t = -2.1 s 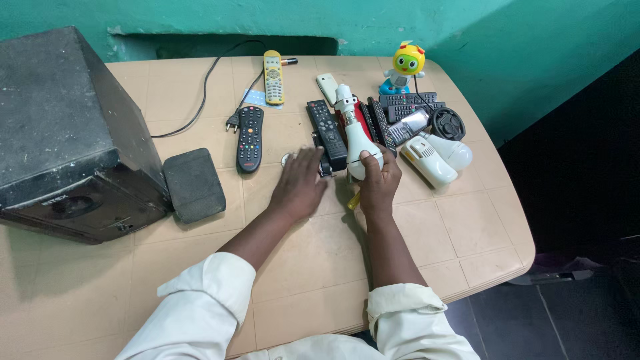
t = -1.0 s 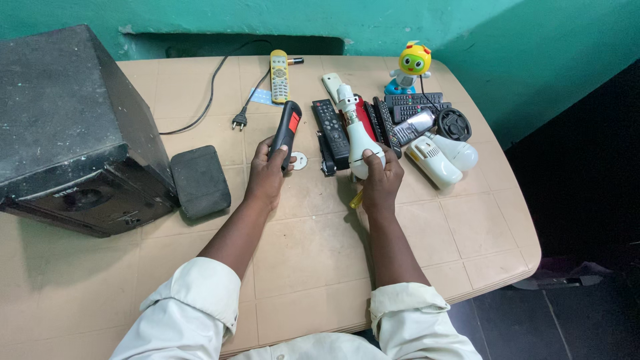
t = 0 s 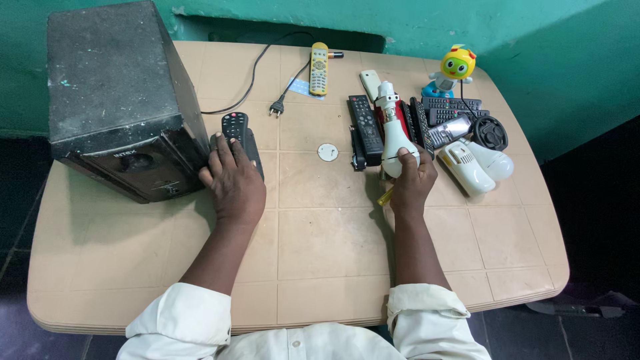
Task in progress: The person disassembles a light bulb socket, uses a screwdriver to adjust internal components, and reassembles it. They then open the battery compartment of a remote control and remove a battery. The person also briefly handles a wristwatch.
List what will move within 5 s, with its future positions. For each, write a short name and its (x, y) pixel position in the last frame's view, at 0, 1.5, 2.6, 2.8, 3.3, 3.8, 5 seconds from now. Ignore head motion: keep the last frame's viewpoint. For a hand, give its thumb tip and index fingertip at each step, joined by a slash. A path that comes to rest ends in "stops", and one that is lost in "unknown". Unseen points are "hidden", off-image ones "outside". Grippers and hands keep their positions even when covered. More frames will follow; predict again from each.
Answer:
black Dish TV remote with colored buttons: (234, 140) (292, 147) (293, 134) (151, 59) (104, 80) stops
white LED light bulb: (397, 145) (397, 148) (393, 145) (393, 146) (390, 146) (343, 174) (334, 173)
white bulb socket body with orange insert: (387, 100) (388, 102) (382, 101) (381, 102) (378, 102) (310, 147) (302, 155)
small white socket cap: (386, 88) (386, 90) (380, 89) (378, 89) (375, 89) (297, 135) hidden
yellow-handled screwdriver: (386, 196) (387, 198) (384, 196) (385, 197) (382, 196) (363, 211) hidden
left hand: (251, 166)/(232, 142) (301, 173)/(291, 145) (291, 173)/(289, 131) (174, 119)/(147, 71) (181, 113)/(122, 69) (273, 126)/(276, 107) (294, 126)/(304, 141)
right hand: (404, 150)/(404, 142) (406, 153)/(406, 145) (402, 150)/(400, 143) (400, 151)/(398, 144) (398, 152)/(397, 144) (363, 175)/(344, 161) (332, 195)/(339, 166)

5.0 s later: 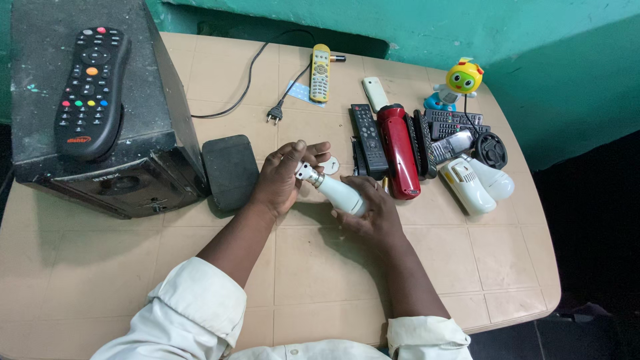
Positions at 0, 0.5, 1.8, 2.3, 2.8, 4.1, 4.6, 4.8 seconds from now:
white LED light bulb: (342, 195) (346, 192) (361, 174) (357, 174) (361, 178) stops
white bulb socket body with orange insert: (307, 173) (307, 170) (316, 162) (316, 161) (322, 173) (343, 204) (332, 197) (330, 195)
small white socket cap: hidden hidden (303, 151) (304, 153) (328, 169) hidden (346, 198) (342, 199)
left hand: (300, 143)/(310, 159) (292, 144)/(310, 153) (310, 156)/(310, 138) (313, 159)/(312, 141) (332, 181)/(332, 157) (346, 181)/(341, 199) (338, 169)/(333, 195) (333, 169)/(326, 200)
right hand: (338, 218)/(345, 185) (339, 211)/(350, 176) (352, 186)/(371, 169) (342, 189)/(374, 162) (371, 185)/(377, 183) (356, 197)/(356, 210) (333, 206)/(344, 197) (329, 210)/(340, 194)

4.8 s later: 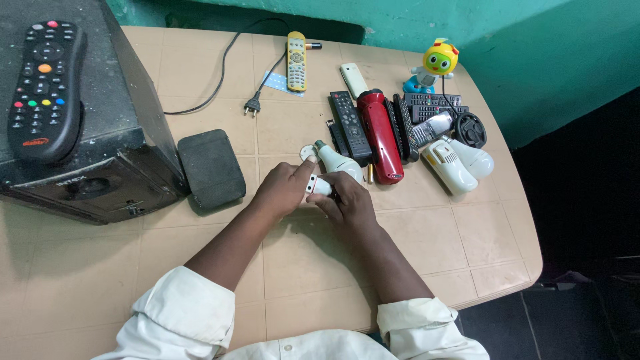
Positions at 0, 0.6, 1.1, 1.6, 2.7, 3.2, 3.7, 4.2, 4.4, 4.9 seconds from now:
white bulb socket body with orange insert: (311, 184) (319, 187) (312, 183) (313, 183) (302, 184) (304, 180) (307, 180) (311, 182) (305, 179) (295, 169)
left hand: (313, 158)/(308, 190) (320, 164)/(310, 181) (312, 155)/(313, 176) (313, 157)/(315, 175) (303, 154)/(316, 187) (305, 151)/(307, 188) (309, 157)/(310, 178) (310, 162)/(313, 173) (304, 153)/(305, 185) (284, 143)/(295, 177)
right hand: (310, 199)/(321, 182) (326, 183)/(320, 197) (315, 196)/(324, 177) (318, 195)/(324, 178) (317, 200)/(319, 177) (316, 192)/(321, 173) (318, 194)/(321, 179) (318, 187)/(317, 182) (316, 193)/(321, 175) (317, 191)/(327, 172)

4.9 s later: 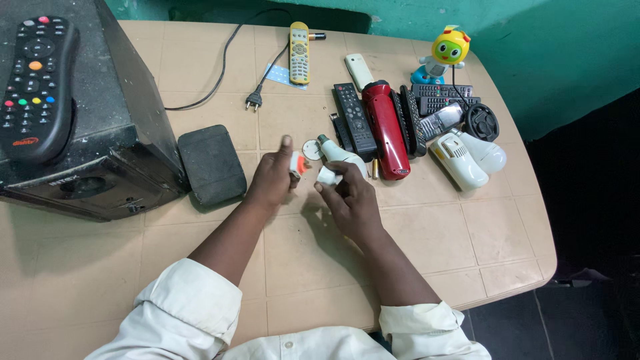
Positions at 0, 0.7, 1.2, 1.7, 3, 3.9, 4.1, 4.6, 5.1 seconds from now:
white bulb socket body with orange insert: (298, 164) (283, 155) (282, 161) (283, 169) (294, 180) stops
small white socket cap: (326, 176) (312, 190) stops
yellow-handled screwdriver: hidden hidden (333, 192) (340, 202) (345, 210) (349, 201) stops
left hand: (286, 138)/(298, 173) (265, 132)/(287, 153) (272, 136)/(284, 161) (283, 144)/(285, 173) (293, 158)/(300, 170) (291, 153)/(297, 171) (291, 153)/(297, 169) (294, 154)/(297, 173) (295, 155)/(297, 179)
right hand: (320, 186)/(330, 167) (314, 199)/(330, 175) (324, 190)/(326, 151) (351, 236)/(330, 158) (317, 201)/(324, 192) (330, 195)/(329, 186) (329, 194)/(328, 186) (331, 193)/(330, 187) (323, 200)/(326, 191)

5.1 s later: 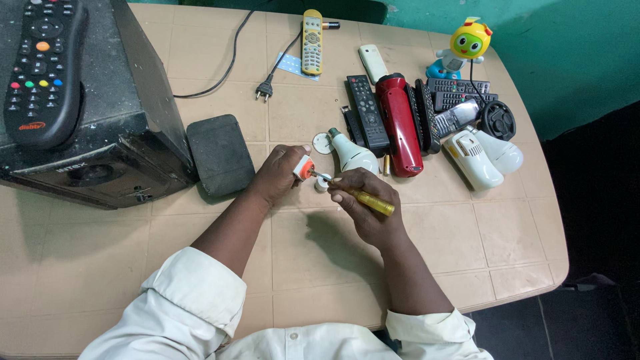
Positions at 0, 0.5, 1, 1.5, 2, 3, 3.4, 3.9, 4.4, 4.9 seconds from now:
white bulb socket body with orange insert: (304, 168) (302, 163) (302, 162) (302, 162) (306, 166) (313, 173) stops
yellow-handled screwdriver: (362, 196) (367, 193) (363, 193) (359, 193) (381, 202) (350, 184) (345, 187) (349, 188) (344, 190) (353, 187)
left hand: (305, 147)/(306, 171) (300, 142)/(305, 153) (299, 142)/(305, 155) (299, 142)/(305, 162) (305, 144)/(308, 169) (310, 148)/(311, 173) stops
right hand: (334, 194)/(337, 185) (353, 184)/(344, 176) (349, 187)/(342, 179) (340, 189)/(337, 180) (353, 189)/(346, 193) (332, 178)/(335, 181) (328, 184)/(331, 179) (332, 183)/(337, 180) (327, 186)/(334, 183) (335, 180)/(339, 177)

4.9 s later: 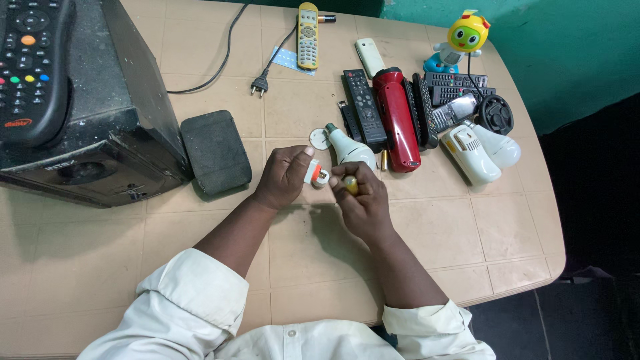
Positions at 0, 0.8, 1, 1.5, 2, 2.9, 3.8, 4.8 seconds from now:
white bulb socket body with orange insert: (313, 171) (315, 171) (315, 170) (315, 170) (315, 170) (320, 167) (330, 164) (332, 165)
yellow-handled screwdriver: (351, 184) (347, 180) (344, 182) (346, 184) (347, 186) (353, 178) (367, 167) (367, 168)
left hand: (311, 147)/(311, 169) (309, 149)/(315, 168) (309, 148)/(315, 168) (310, 147)/(312, 167) (310, 149)/(315, 168) (313, 151)/(317, 164) (330, 159)/(329, 155) (331, 160)/(328, 154)
right hand: (332, 177)/(336, 174) (330, 175)/(332, 175) (329, 180)/(334, 172) (328, 181)/(334, 179) (328, 181)/(333, 178) (337, 172)/(340, 170) (349, 162)/(347, 170) (350, 162)/(348, 168)

